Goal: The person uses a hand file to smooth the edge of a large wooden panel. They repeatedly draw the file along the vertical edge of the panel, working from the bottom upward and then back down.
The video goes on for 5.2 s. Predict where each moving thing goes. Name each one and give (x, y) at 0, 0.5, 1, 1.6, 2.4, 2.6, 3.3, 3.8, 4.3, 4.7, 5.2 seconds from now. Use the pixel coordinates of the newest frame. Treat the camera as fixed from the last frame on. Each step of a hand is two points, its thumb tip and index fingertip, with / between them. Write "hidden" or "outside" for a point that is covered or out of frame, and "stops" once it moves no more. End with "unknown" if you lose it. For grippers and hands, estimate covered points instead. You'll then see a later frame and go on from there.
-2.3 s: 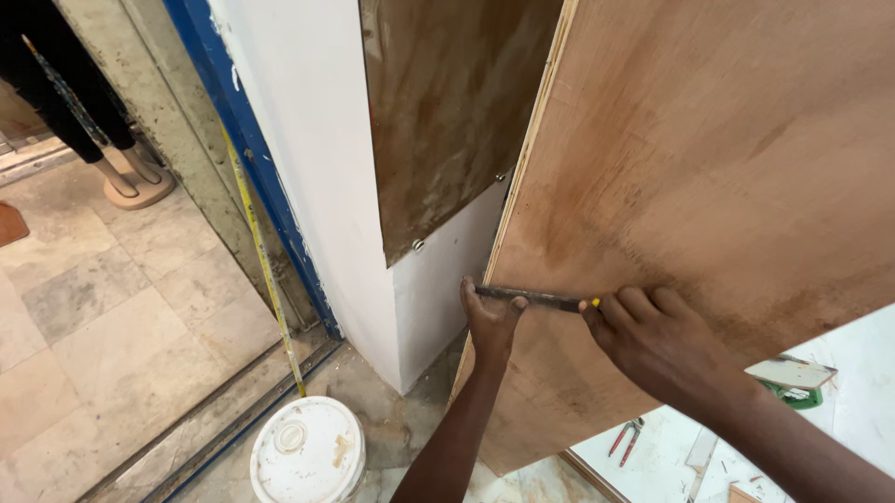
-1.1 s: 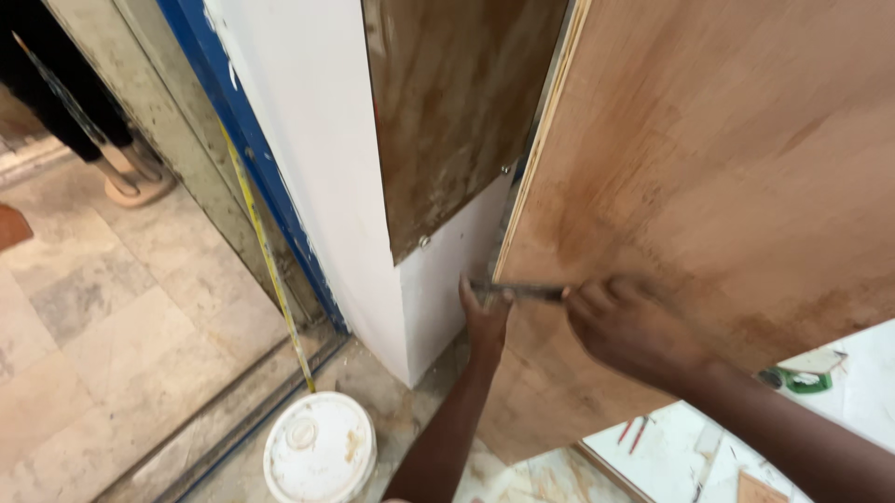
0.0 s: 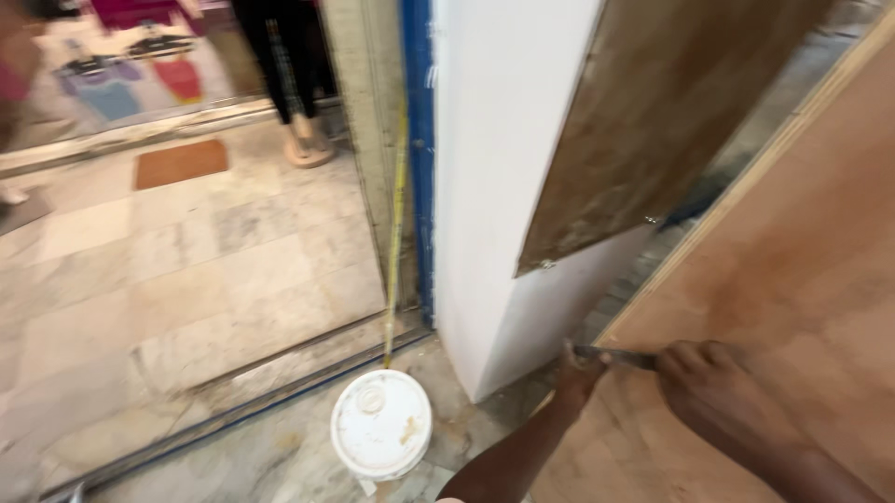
metal hand file with black and yellow handle: (633, 359) (631, 362) (695, 314) (702, 371) (675, 386) (748, 372) (660, 450) (669, 487) outside (711, 456) (790, 268)
left hand: (611, 356)/(565, 339) (608, 353)/(561, 334) (651, 303)/(591, 272) (657, 358)/(596, 327) (645, 376)/(600, 349) (688, 362)/(626, 328) (618, 424)/(613, 420) (641, 387)/(645, 409) (698, 459)/(697, 451) (723, 377)/(717, 390) (803, 166)/(812, 129)
right hand: (692, 396)/(687, 376) (687, 384)/(684, 371) (726, 376)/(720, 360) (810, 432)/(788, 399) (746, 428)/(746, 415) (859, 439)/(815, 381) (709, 487)/(718, 481) outside outside outside (771, 361)/(800, 349)

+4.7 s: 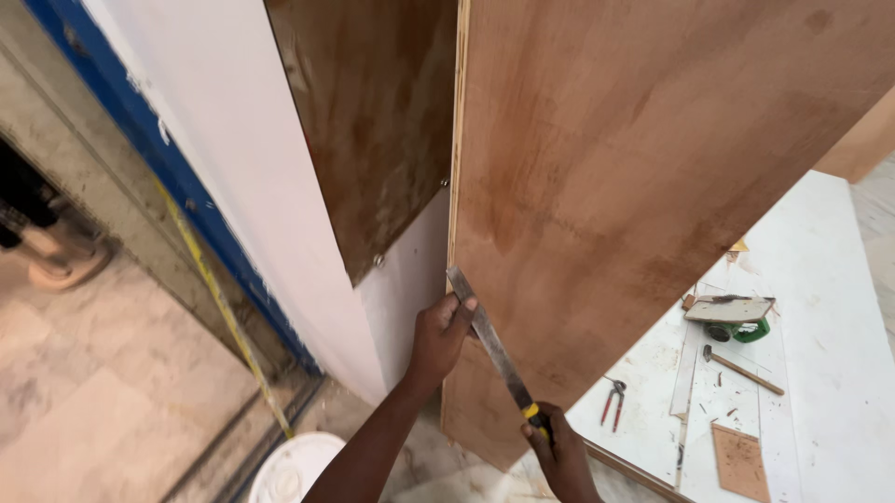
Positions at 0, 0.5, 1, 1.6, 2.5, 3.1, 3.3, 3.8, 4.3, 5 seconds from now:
metal hand file with black and yellow handle: (503, 365) (469, 193) outside (468, 283) (439, 311) (408, 331) (409, 338) (406, 337) (418, 353) (400, 385)
left hand: (473, 300)/(480, 311) (431, 111)/(435, 80) outside (433, 228)/(437, 203) (451, 358)/(417, 313) (440, 368)/(404, 333) (448, 361)/(414, 341) (437, 362)/(409, 342) (445, 379)/(428, 363) (421, 393)/(420, 390)
right hand: (525, 425)/(537, 408) (497, 270)/(504, 252) (524, 107)/(515, 70) (488, 330)/(488, 310) (497, 345)/(464, 320) (451, 354)/(430, 334) (437, 353)/(426, 338) (442, 356)/(430, 340) (456, 374)/(438, 356) (422, 417)/(424, 400)

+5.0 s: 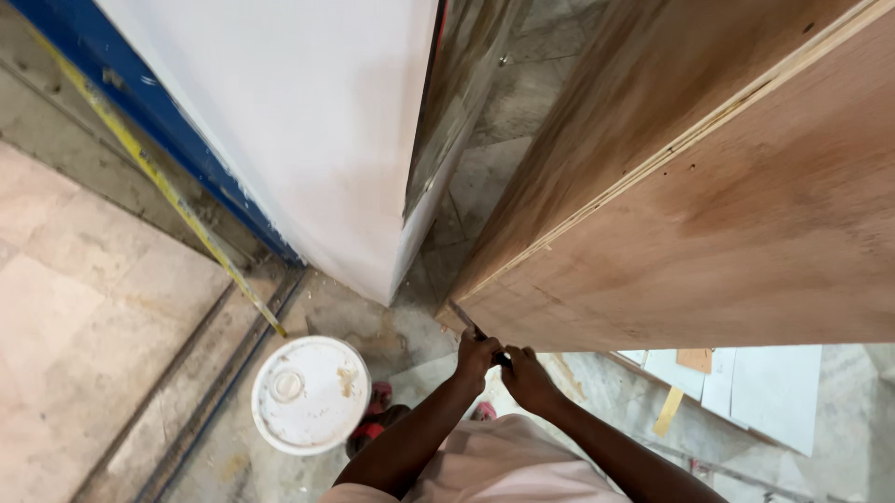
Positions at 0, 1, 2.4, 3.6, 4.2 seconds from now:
metal hand file with black and yellow handle: (474, 330) (475, 318) (550, 259) (570, 246) (631, 138)
left hand: (500, 340)/(496, 336) (487, 345)/(484, 304) (527, 327)/(546, 234) (543, 338)/(561, 234) (564, 365)/(563, 195)
right hand: (502, 366)/(503, 348) (458, 360)/(457, 365) (496, 340)/(520, 307) (516, 337)/(534, 301) (567, 274)/(588, 218)

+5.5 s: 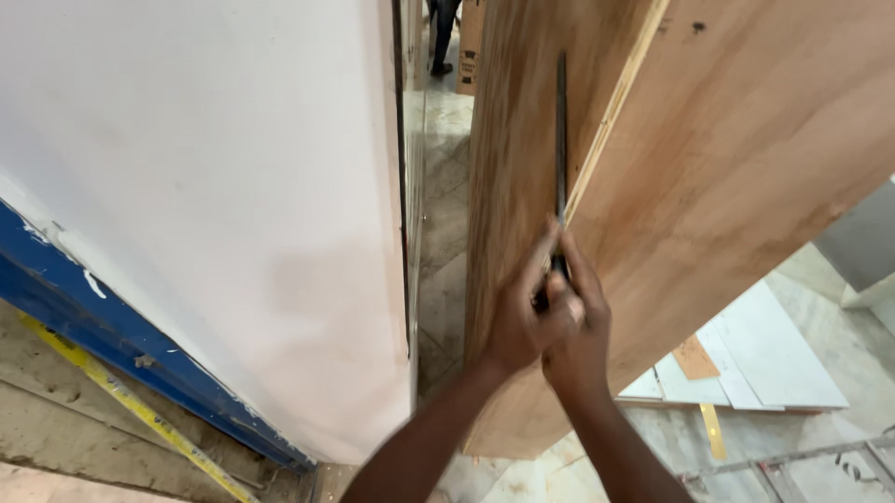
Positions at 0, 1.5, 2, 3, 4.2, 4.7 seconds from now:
metal hand file with black and yellow handle: (561, 189) (551, 234) (503, 431) (499, 473) (597, 293) (596, 280)
left hand: (572, 312)/(550, 237) (560, 328)/(540, 261) (530, 498)/(509, 449) outside/(505, 485) (624, 429)/(587, 332) (614, 419)/(583, 326)
right hand: (559, 283)/(560, 242) (546, 310)/(547, 270) (510, 486)/(509, 465) outside (601, 388)/(602, 339) (600, 381)/(600, 335)

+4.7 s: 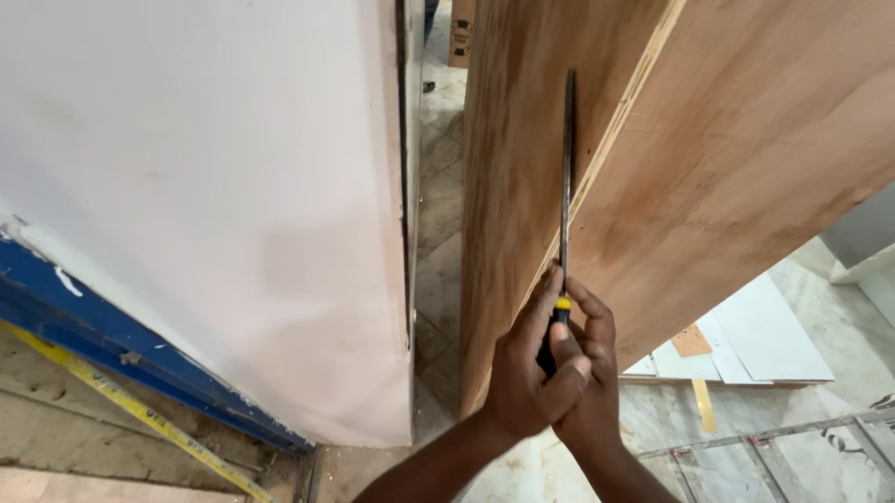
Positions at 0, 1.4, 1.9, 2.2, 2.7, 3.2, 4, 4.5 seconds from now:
metal hand file with black and yellow handle: (565, 231) (570, 232) (566, 199) (581, 164) (598, 179) (565, 222) (586, 181) (593, 152)
left hand: (573, 363)/(551, 277) (592, 353)/(559, 265) (594, 309)/(559, 232) (590, 236)/(570, 188) (608, 254)/(585, 196) (599, 330)/(560, 254) (619, 289)/(578, 207) (613, 257)/(579, 180)
right hand: (563, 328)/(567, 286) (576, 318)/(575, 288) (579, 283)/(573, 255) (588, 235)/(583, 211) (601, 244)/(594, 219) (567, 299)/(567, 267) (590, 264)/(594, 219) (591, 235)/(592, 193)

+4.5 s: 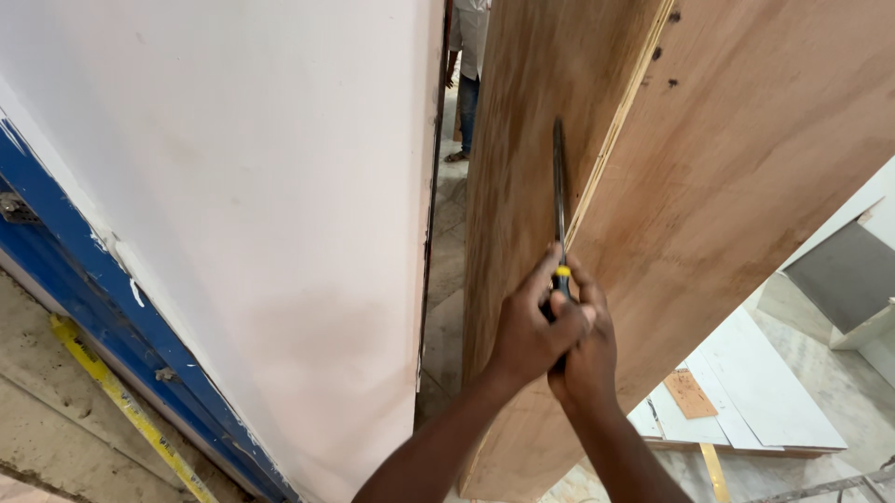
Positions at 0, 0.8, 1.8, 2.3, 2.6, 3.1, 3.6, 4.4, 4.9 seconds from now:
metal hand file with black and yellow handle: (561, 231) (566, 272) (570, 335) (575, 399) (600, 361) (645, 359) (586, 350) (547, 289) (558, 295)
left hand: (584, 320)/(551, 254) (614, 381)/(561, 301) (582, 393)/(571, 359) (589, 419)/(576, 413) (610, 425)/(592, 374) (585, 327)/(570, 296) (565, 320)/(538, 282) (568, 340)/(538, 287) (566, 379)/(552, 318)
right hand: (565, 301)/(564, 264) (582, 356)/(574, 314) (575, 427)/(594, 385) (579, 474)/(599, 442) (598, 446)/(602, 415) (623, 420)/(624, 414) (578, 412)/(573, 406) (558, 375)/(557, 334) (562, 378)/(556, 338)

